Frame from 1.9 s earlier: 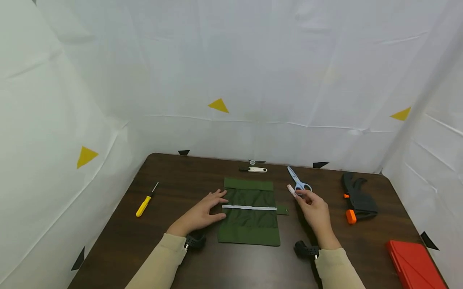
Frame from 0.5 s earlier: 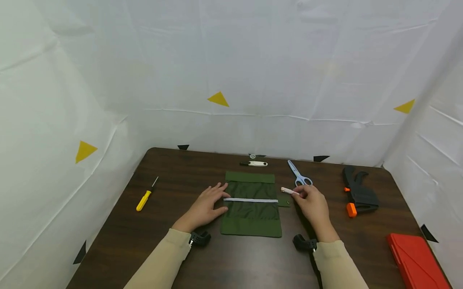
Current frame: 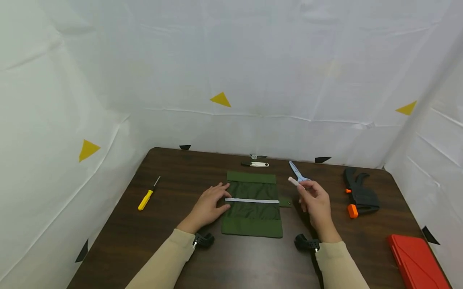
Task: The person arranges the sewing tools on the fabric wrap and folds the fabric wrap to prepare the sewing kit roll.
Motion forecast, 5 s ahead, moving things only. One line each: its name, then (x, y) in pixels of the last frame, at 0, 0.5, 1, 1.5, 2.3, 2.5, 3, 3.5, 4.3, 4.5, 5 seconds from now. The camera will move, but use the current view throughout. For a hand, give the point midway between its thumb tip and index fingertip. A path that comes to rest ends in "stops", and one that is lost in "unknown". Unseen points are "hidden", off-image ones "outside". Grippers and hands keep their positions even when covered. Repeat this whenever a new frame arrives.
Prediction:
small pale pink stick-shaped case: (295, 182) (279, 177) (242, 186) (236, 193) (234, 197) (234, 198) (235, 196) (233, 198) (230, 200) stops
right hand: (296, 184) (280, 174) (247, 179) (241, 185) (237, 192) stops

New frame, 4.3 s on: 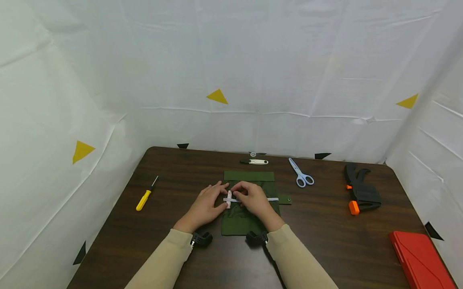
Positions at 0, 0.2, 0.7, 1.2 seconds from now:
right hand: (234, 191) (233, 191) (235, 189) (249, 172)

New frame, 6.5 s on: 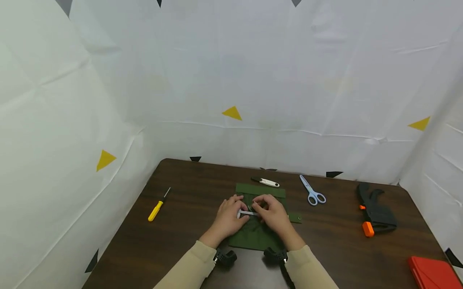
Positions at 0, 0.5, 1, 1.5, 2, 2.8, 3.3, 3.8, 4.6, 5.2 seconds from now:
right hand: (253, 200) (252, 202) (252, 203) (252, 204) (251, 204) (249, 208) (250, 206) (249, 208) (251, 205) (272, 186)

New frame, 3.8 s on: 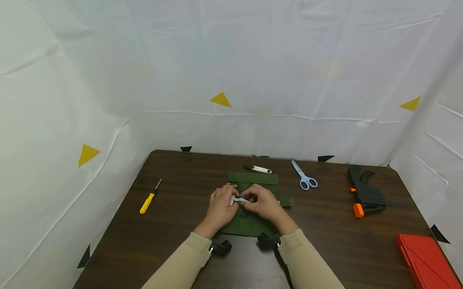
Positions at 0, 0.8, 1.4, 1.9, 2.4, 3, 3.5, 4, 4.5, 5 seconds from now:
white thread snips with black blades: (258, 169) (258, 169) (258, 169) (258, 169) (263, 172) (274, 174) (279, 178) (279, 177) (283, 173) (275, 173)
right hand: (242, 197) (244, 194) (264, 174) (263, 173) (268, 175) (279, 176) (280, 178) (281, 178) (284, 172) (279, 169)

